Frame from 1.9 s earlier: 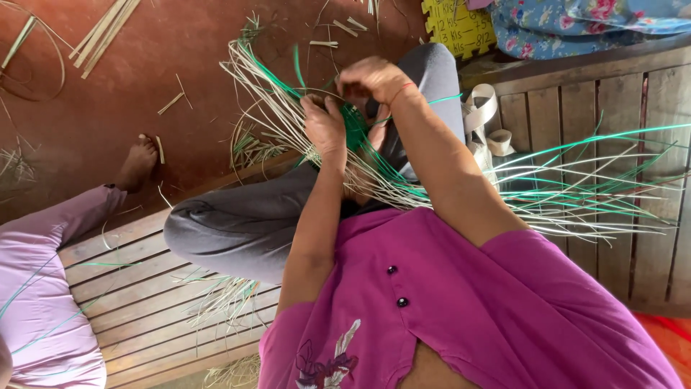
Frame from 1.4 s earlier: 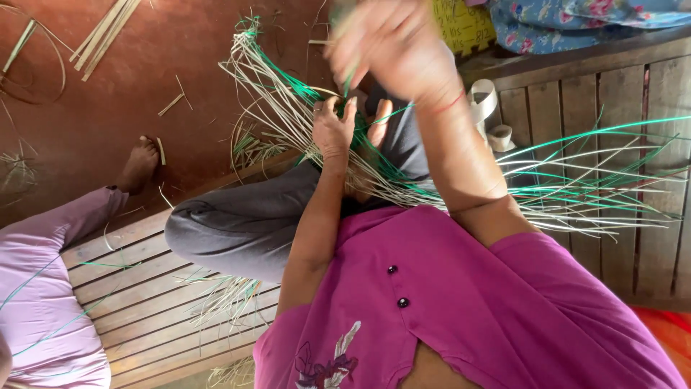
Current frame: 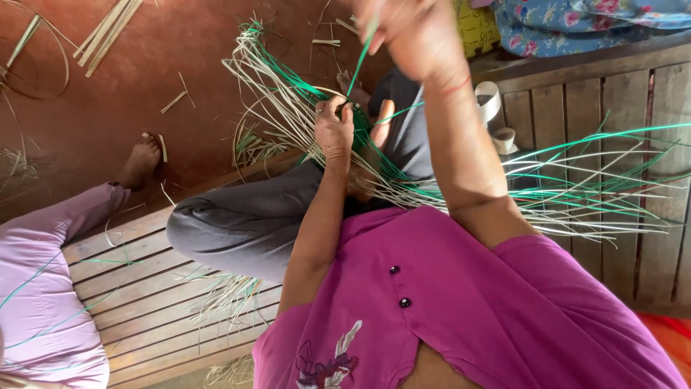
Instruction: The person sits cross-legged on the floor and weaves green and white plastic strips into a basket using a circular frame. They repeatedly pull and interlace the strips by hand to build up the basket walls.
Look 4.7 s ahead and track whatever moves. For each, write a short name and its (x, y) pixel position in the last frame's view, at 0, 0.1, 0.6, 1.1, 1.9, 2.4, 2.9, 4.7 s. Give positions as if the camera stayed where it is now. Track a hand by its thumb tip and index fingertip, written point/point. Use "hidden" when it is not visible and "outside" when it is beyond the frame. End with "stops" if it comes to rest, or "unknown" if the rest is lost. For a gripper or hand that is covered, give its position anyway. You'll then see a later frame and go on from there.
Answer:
green and white woven basket piece with loose strips: (356, 140) (354, 151) (352, 134) (354, 136) (336, 131) (335, 132) (332, 140) (346, 130)
long green plastic strip: (361, 59) (292, 107) (254, 94) (368, 64) (194, 193) (221, 128) (195, 149) hidden
left hand: (349, 104)/(344, 99) (349, 103)/(342, 100) (329, 96)/(325, 102) (334, 83)/(351, 104) (303, 147)/(302, 146) (295, 145)/(302, 152) (291, 158)/(294, 157) (336, 182)/(332, 178)
right hand: (345, 29)/(335, 51) (302, 110)/(295, 111) (339, 93)/(339, 84) (383, 32)/(381, 32) (347, 93)/(349, 97) (340, 95)/(344, 102) (303, 113)/(319, 97) (353, 83)/(354, 89)

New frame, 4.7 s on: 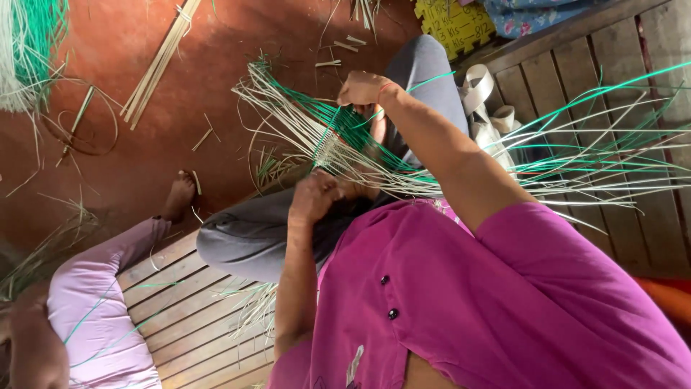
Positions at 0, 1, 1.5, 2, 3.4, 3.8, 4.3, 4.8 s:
green and white woven basket piece with loose strips: (343, 143) (332, 142) (315, 161) (329, 140) stops
left hand: (340, 192)/(336, 189) (226, 277)/(223, 279) (249, 179)/(255, 180) (308, 149)/(307, 147) (315, 151)/(309, 153) (308, 147)/(302, 147) (312, 148)/(305, 148) (314, 143)/(308, 144)
right hand: (344, 99)/(347, 104) (332, 103)/(339, 109) (333, 154)/(310, 144) (296, 69)/(296, 68) (306, 149)/(317, 140) (313, 149)/(318, 137) (315, 151)/(323, 141) (309, 145)/(318, 134)

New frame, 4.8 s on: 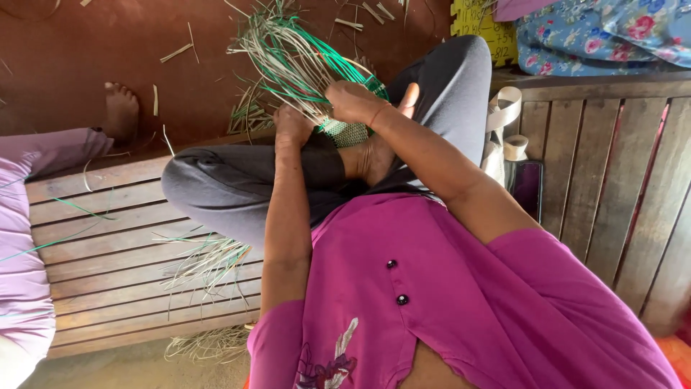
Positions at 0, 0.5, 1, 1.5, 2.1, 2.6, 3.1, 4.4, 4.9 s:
left hand: (320, 110)/(311, 108) (312, 115)/(304, 110) (313, 114)/(306, 109) (320, 111)/(312, 111) (327, 110)/(314, 113) (319, 114)/(315, 107) (324, 112)/(316, 114) (330, 111)/(327, 107) (329, 112)/(330, 110)
right hand: (321, 112)/(333, 104) (324, 118)/(336, 108) (323, 120)/(337, 108) (321, 105)/(335, 95) (326, 103)/(339, 99) (338, 121)/(348, 109) (326, 107)/(338, 97) (335, 98)/(345, 90) (333, 106)/(345, 94)

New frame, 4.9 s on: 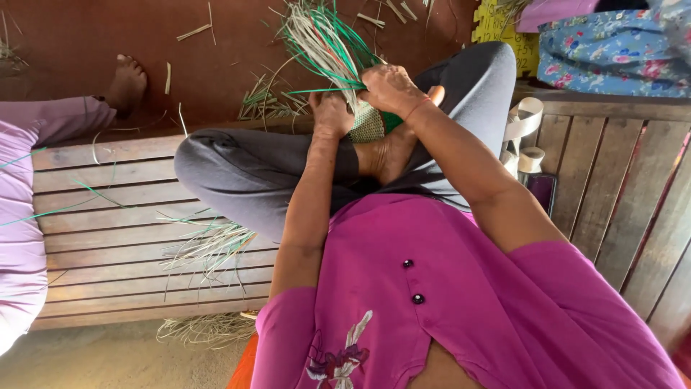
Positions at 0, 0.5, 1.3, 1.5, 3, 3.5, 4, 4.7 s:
left hand: (350, 104)/(350, 103) (350, 102)/(346, 110) (347, 106)/(344, 112) (354, 106)/(350, 109) (350, 104)/(345, 109) (351, 102)/(346, 106) (360, 107)/(355, 105) (365, 106)/(359, 107)
right hand: (357, 98)/(369, 88) (363, 100)/(375, 91) (360, 104)/(372, 93) (368, 107)/(377, 93) (366, 111)/(372, 94) (364, 88)/(369, 80) stops

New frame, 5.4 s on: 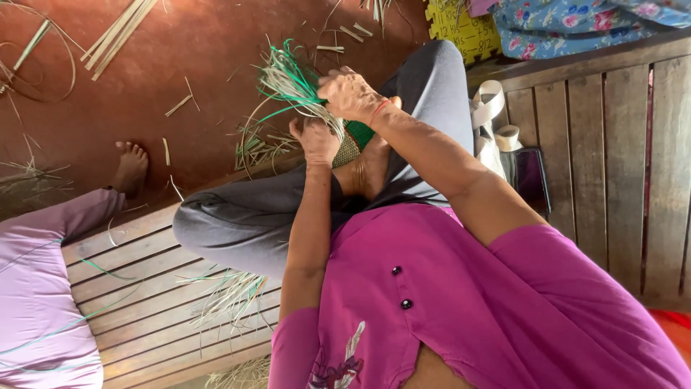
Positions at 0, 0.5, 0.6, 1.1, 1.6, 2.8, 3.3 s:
left hand: (326, 130)/(328, 135) (328, 124)/(327, 128) (329, 128)/(327, 126) (326, 122)/(323, 128) (333, 126)/(331, 134) (337, 120)/(322, 107) (327, 128)/(337, 123)
right hand: (335, 104)/(328, 102) (341, 121)/(342, 108) (336, 113)/(337, 100) (334, 124)/(334, 109) (332, 112)/(340, 98) (332, 103)/(333, 93) (353, 120)/(358, 109)

